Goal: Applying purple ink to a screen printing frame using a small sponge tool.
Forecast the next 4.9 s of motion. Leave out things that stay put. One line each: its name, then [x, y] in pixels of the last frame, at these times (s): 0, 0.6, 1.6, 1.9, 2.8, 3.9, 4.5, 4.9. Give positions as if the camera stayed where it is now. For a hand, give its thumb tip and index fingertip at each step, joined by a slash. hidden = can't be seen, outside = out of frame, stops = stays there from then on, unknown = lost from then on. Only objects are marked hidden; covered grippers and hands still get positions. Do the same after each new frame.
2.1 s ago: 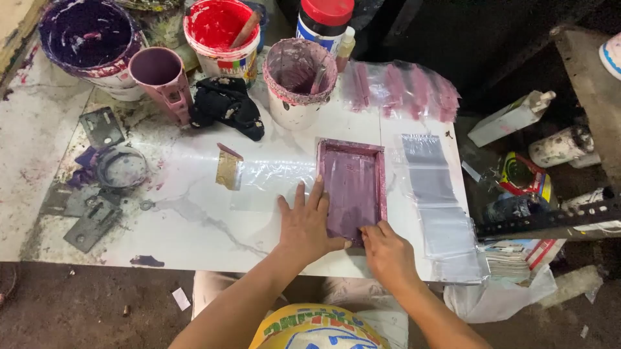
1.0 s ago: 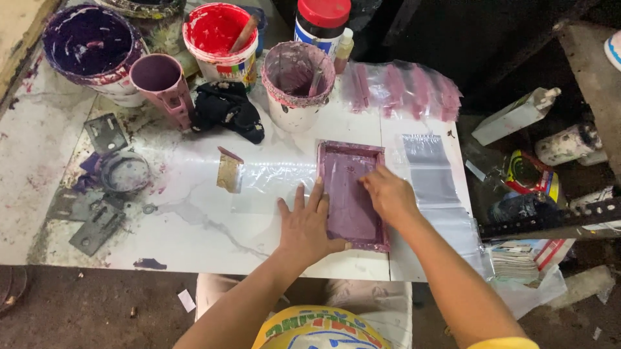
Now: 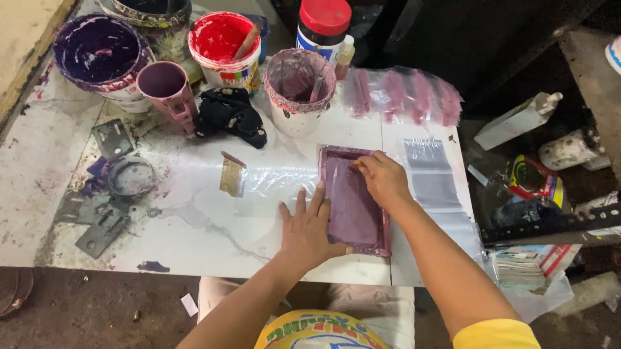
small yellow sponge tool: [355, 166] [351, 171] [346, 177] [354, 230] [356, 226] [357, 230] [355, 181] [358, 224]
right hand: [360, 167]/[360, 163] [357, 171]/[353, 171] [350, 178]/[351, 178] [361, 231]/[357, 233] [363, 234]/[357, 234] [363, 233]/[359, 232] [358, 187]/[355, 186] [361, 225]/[358, 222]

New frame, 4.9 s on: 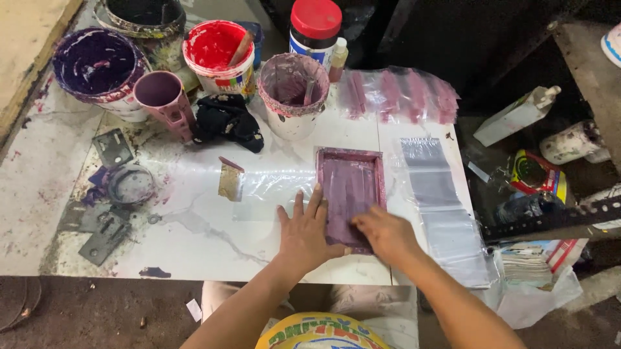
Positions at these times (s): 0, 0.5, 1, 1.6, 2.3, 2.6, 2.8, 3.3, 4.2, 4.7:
small yellow sponge tool: [355, 224] [346, 166] [352, 231] [362, 162] [355, 185] [351, 165] [349, 203] [351, 195] [352, 235] [349, 166]
right hand: [358, 224]/[356, 222] [349, 170]/[347, 169] [358, 235]/[353, 234] [364, 166]/[363, 163] [358, 188]/[358, 185] [354, 169]/[352, 168] [354, 206]/[350, 208] [356, 199]/[354, 197] [357, 239]/[352, 237] [352, 170]/[350, 168]

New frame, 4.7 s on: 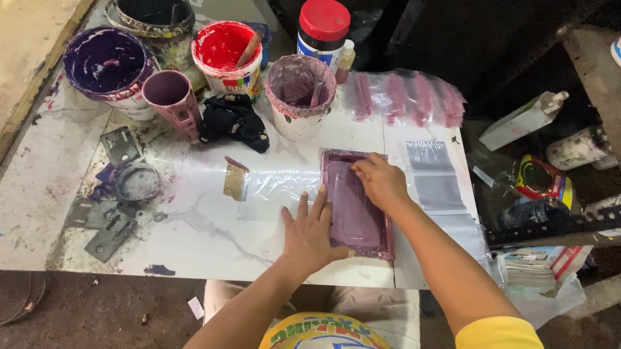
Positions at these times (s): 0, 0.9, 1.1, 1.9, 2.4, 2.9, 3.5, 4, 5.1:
small yellow sponge tool: [354, 168] [360, 196] [357, 165] [358, 239] [363, 242] stops
left hand: [350, 251]/[329, 204] [352, 255]/[329, 206] [353, 255]/[329, 206] [353, 257]/[329, 204] [340, 225]/[331, 203] [337, 225]/[330, 201] [293, 221]/[275, 193] [278, 208]/[249, 189] [301, 217]/[296, 195]
right hand: [357, 172]/[355, 170] [363, 200]/[363, 197] [361, 168]/[359, 167] [364, 247]/[358, 241] [398, 242]/[396, 229] [396, 242]/[400, 225] [385, 240]/[395, 224] [385, 235]/[396, 224] [384, 234]/[393, 224]

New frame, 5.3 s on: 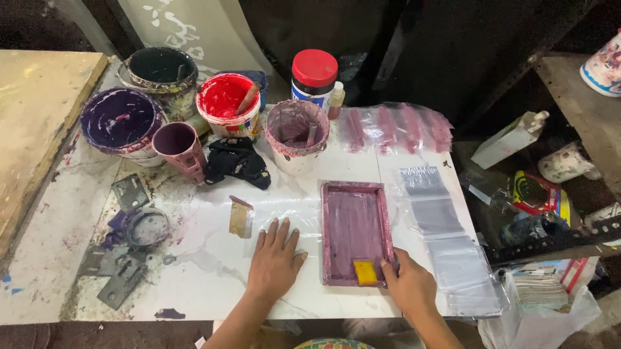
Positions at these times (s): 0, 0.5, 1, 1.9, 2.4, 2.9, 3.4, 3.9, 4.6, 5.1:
purple screen printing frame: [357, 233] [357, 233] [356, 233] [383, 222] [317, 246] [316, 249] [312, 247] [304, 241] [309, 244] [312, 247]
small yellow sponge tool: [365, 271] [365, 271] [366, 272] [392, 269] [332, 291] [320, 292] [317, 291] [309, 286] [315, 289] [318, 292]
clear plastic sheet: [291, 221] [291, 221] [293, 222] [299, 228] [360, 229] [360, 233] [355, 231] [351, 228] [363, 222] [366, 223]
left hand: [303, 252]/[296, 230] [304, 251]/[288, 224] [288, 244]/[281, 222] [294, 253]/[290, 236] [295, 274]/[281, 262] [285, 268]/[278, 261] [282, 264]/[273, 259] [271, 265]/[265, 258] [277, 266]/[270, 260] [281, 268]/[274, 262]
right hand: [385, 262]/[393, 251] [386, 262]/[393, 252] [387, 262]/[393, 255] [412, 261]/[415, 249] [355, 277]/[362, 257] [372, 260]/[374, 242] [367, 214]/[365, 207] [375, 213]/[375, 218] [396, 207]/[391, 205] [403, 209]/[403, 200]

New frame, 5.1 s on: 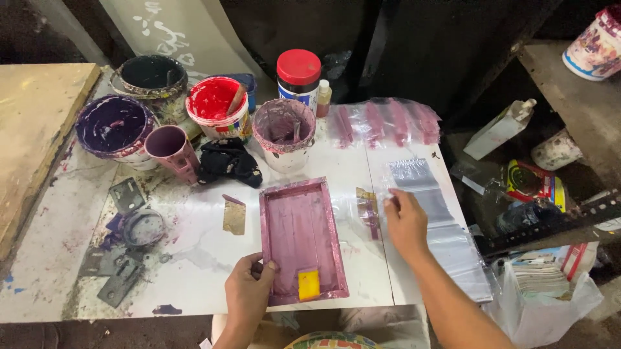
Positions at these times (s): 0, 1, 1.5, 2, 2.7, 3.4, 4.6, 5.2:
purple screen printing frame: [303, 241] [288, 238] [290, 240] [288, 238] [295, 238] stops
small yellow sponge tool: [309, 284] [293, 282] [296, 283] [295, 282] [301, 280] stops
clear plastic sheet: [355, 216] [349, 228] stops
left hand: [271, 262]/[266, 257] [254, 263]/[250, 256] [255, 263]/[252, 257] [255, 263]/[252, 257] [260, 259]/[256, 253] [266, 257]/[262, 251] stops
right hand: [390, 201]/[390, 192] [292, 278]/[294, 242] [293, 278]/[289, 253] [293, 276]/[302, 237] [302, 276]/[316, 232] [314, 283]/[313, 249] [310, 275]/[312, 237] [302, 273]/[310, 233]

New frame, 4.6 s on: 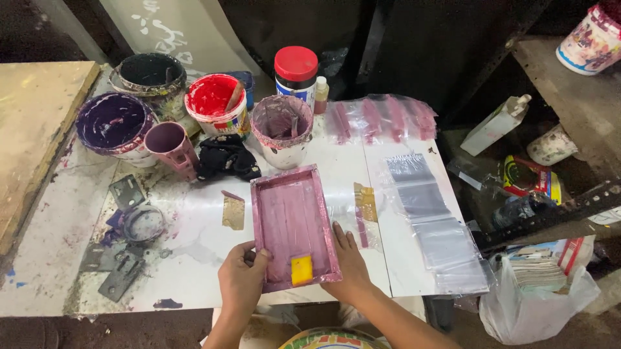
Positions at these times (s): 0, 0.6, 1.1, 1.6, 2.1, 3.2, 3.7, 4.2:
purple screen printing frame: [295, 228] [298, 228] [295, 228] [316, 228] [361, 217] [397, 208] [387, 206] [410, 199]
small yellow sponge tool: [302, 269] [304, 270] [302, 270] [324, 268] [369, 259] [401, 251] [394, 250] [412, 245]
clear plastic sheet: [343, 214] [343, 214] [343, 214] [343, 214] [291, 226] [314, 222] [304, 227] [317, 225]
left hand: [263, 251]/[259, 246] [266, 251]/[263, 245] [264, 250]/[259, 245] [287, 247]/[281, 239] [278, 235]/[266, 227] [261, 235]/[261, 227] [316, 247]/[304, 220] [353, 254]/[341, 222]
right hand: [310, 267]/[311, 231] [302, 266]/[309, 227] [314, 247]/[329, 215] [345, 263]/[361, 262] [391, 248]/[403, 259] [424, 246]/[430, 259] [417, 244]/[421, 255] [435, 239]/[438, 251]

